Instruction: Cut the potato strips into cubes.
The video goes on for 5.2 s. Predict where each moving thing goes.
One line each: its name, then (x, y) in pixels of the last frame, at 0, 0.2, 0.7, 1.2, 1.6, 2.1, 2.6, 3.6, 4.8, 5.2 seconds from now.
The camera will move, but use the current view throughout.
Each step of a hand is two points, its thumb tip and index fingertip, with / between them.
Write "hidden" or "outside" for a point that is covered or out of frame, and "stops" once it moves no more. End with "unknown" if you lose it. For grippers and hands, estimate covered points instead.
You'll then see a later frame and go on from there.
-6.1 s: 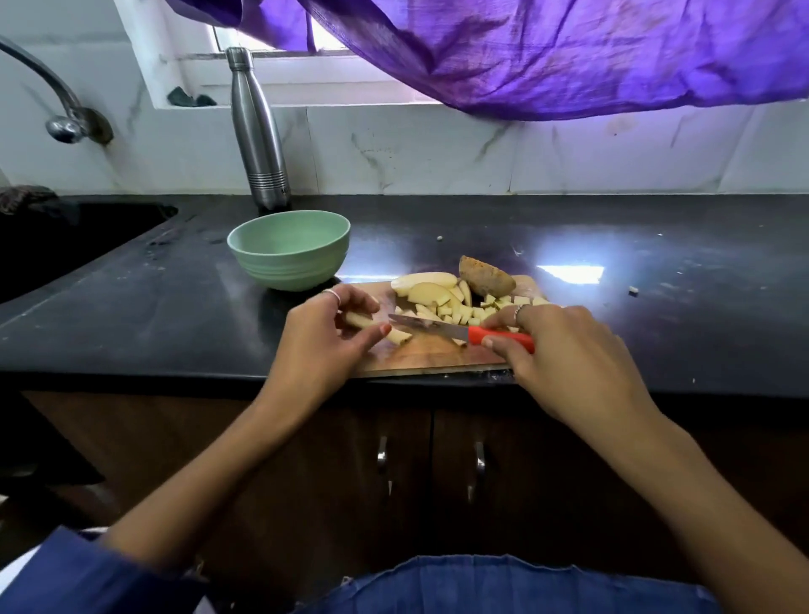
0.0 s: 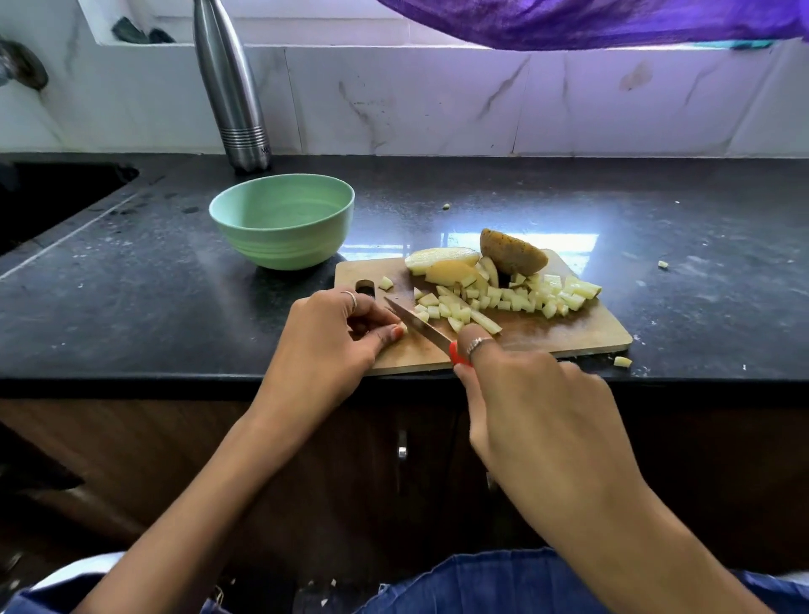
red-handled knife: (450, 348) (458, 354) (439, 363) (532, 389) (591, 372) (651, 331) (605, 344) (576, 330) (504, 362) (522, 355)
pale potato strip: (475, 317) (475, 317) (475, 317) (475, 317) (475, 317) (486, 319) (456, 218) (411, 327) (431, 325) (420, 329)
left hand: (405, 330)/(407, 324) (404, 331)/(400, 321) (399, 326)/(397, 322) (402, 324)/(404, 320) (419, 288)/(427, 282) (492, 319)/(514, 319) (438, 198)/(453, 195) (421, 329)/(425, 314) (432, 328)/(436, 321) (421, 331)/(427, 309)
right hand: (468, 414)/(458, 355) (468, 403)/(474, 365) (448, 430)/(448, 385) (541, 384)/(544, 395) (604, 372)/(599, 365) (670, 327)/(659, 324) (627, 354)/(606, 342) (611, 350)/(565, 330) (532, 444)/(521, 382) (536, 404)/(526, 358)

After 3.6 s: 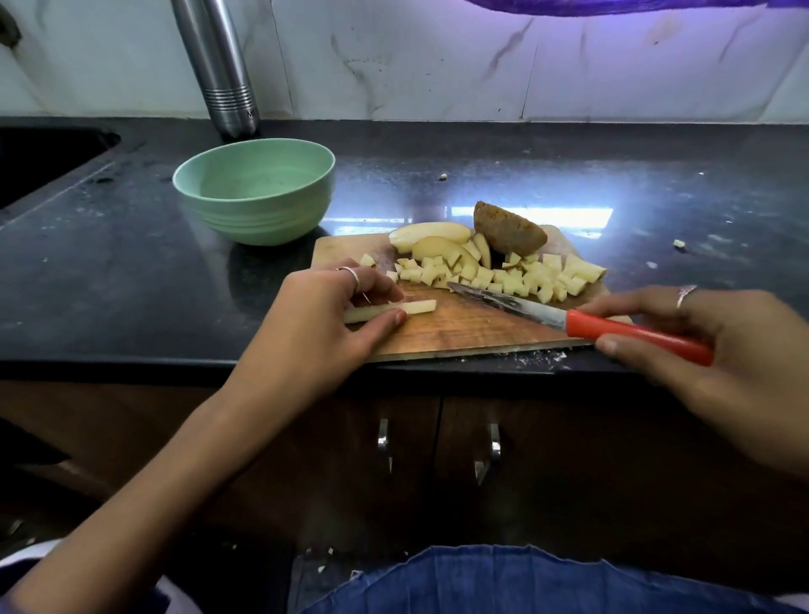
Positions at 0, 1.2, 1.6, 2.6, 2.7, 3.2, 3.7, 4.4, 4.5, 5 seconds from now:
red-handled knife: (568, 322) (488, 353) (506, 347) (490, 354) (481, 354) (463, 358) (453, 359) (446, 354) (446, 358) (451, 346)
pale potato strip: (389, 310) (411, 308) (400, 313) (402, 314) (405, 314) (406, 309) (396, 317) (391, 320) stops
left hand: (400, 312)/(405, 296) (412, 312)/(417, 305) (401, 315)/(408, 291) (398, 313)/(397, 308) (400, 313)/(400, 306) (402, 310)/(403, 302) (391, 316)/(396, 309) (386, 320)/(384, 314) stops
right hand: (605, 348)/(556, 320) (514, 445)/(505, 377) (518, 403)/(510, 351) (505, 417)/(496, 365) (500, 420)/(492, 365) (489, 436)/(475, 370) (471, 429)/(467, 366) (459, 413)/(455, 362) (459, 426)/(457, 366) (465, 399)/(461, 348)

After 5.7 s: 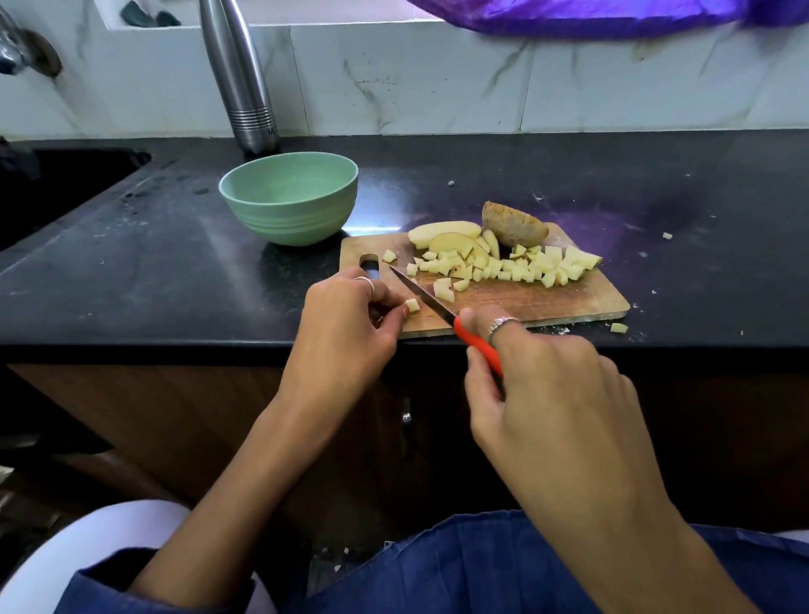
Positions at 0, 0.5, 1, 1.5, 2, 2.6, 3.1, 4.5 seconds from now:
red-handled knife: (455, 323) (445, 335) (556, 336) (563, 306) (565, 312) (578, 289) (507, 322) (409, 294)
pale potato strip: (411, 305) (411, 305) (413, 288) hidden hidden hidden hidden hidden
potato slice with skin: (451, 243) (451, 243) (451, 243) (451, 243) (467, 238) (433, 248) (410, 310) (393, 302)
left hand: (405, 304)/(404, 299) (403, 303)/(406, 299) (408, 283)/(409, 268) (418, 237)/(426, 230) (461, 240)/(475, 238) (415, 246)/(422, 232) (407, 318)/(404, 292) (410, 313)/(399, 311)
right hand: (469, 382)/(467, 333) (447, 357)/(432, 291) (579, 338)/(563, 333) (589, 314)/(577, 299) (590, 320)/(577, 296) (599, 305)/(587, 291) (520, 346)/(493, 294) (420, 337)/(398, 266)

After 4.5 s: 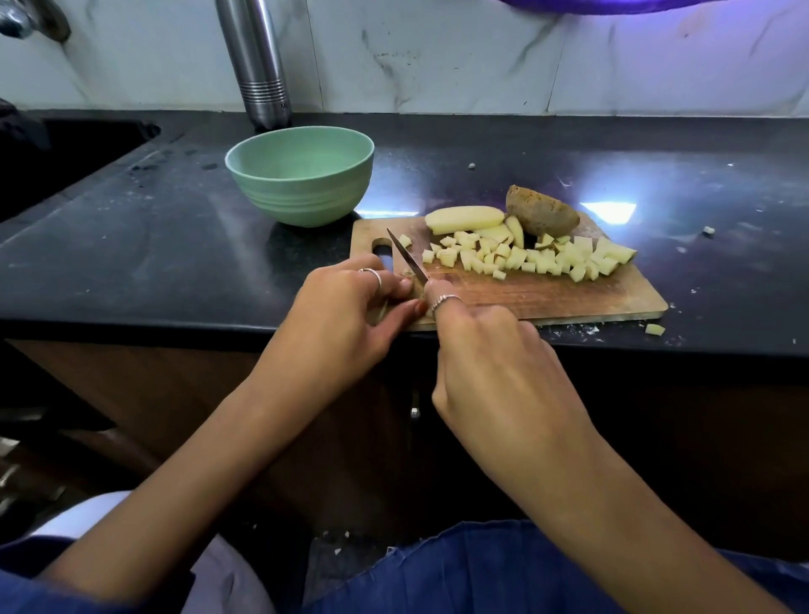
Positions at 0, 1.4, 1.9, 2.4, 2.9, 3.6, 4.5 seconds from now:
red-handled knife: (426, 282) (467, 301) (490, 337) (466, 333) (446, 311) (449, 311) (464, 300)
potato slice with skin: (407, 290) (426, 298) (437, 290) (446, 284) stops
left hand: (425, 302)/(412, 300) (425, 301)/(412, 289) (439, 294)/(428, 273) (422, 297)/(430, 277) (421, 298)/(426, 286) (423, 300)/(427, 290) (429, 293)/(426, 264)
right hand: (436, 330)/(415, 250) (477, 309)/(458, 244) (492, 349)/(484, 332) (481, 356)/(473, 285) (471, 354)/(463, 292) (470, 362)/(460, 295) (474, 322)/(467, 241)

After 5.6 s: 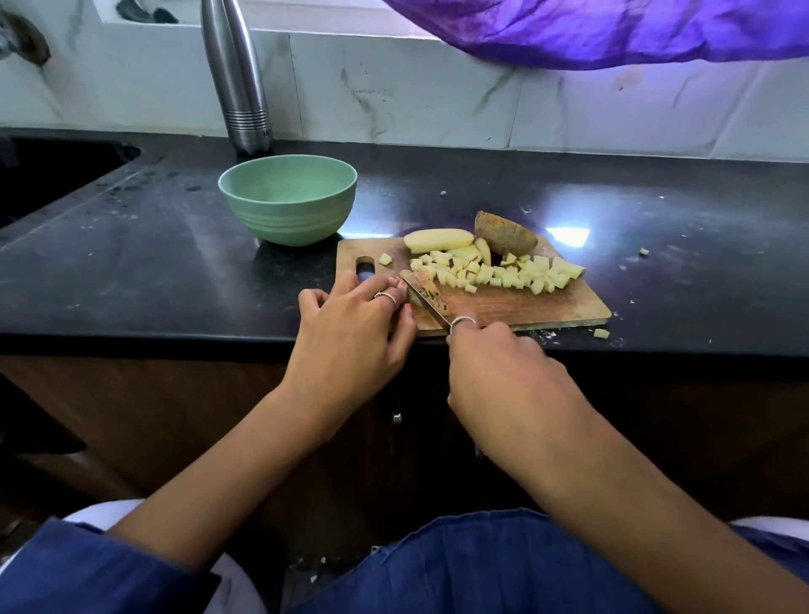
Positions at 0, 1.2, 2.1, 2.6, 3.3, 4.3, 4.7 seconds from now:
red-handled knife: (447, 327) (515, 345) (458, 330) (441, 303) (442, 309) (443, 331) (458, 320)
potato slice with skin: (423, 294) (444, 283) stops
thin potato sliver: hidden (411, 300) (399, 305) (402, 301) (396, 303) stops
left hand: (409, 306)/(403, 295) (411, 296)/(412, 292) (404, 298)/(406, 295) (398, 300)/(403, 292) (389, 303)/(389, 294) (402, 298)/(399, 296) (390, 299)/(391, 293)
right hand: (461, 358)/(456, 309) (511, 335)/(527, 373) (458, 339)/(455, 305) (448, 309)/(445, 275) (450, 308)/(447, 274) (435, 342)/(438, 316) (452, 327)/(457, 312)

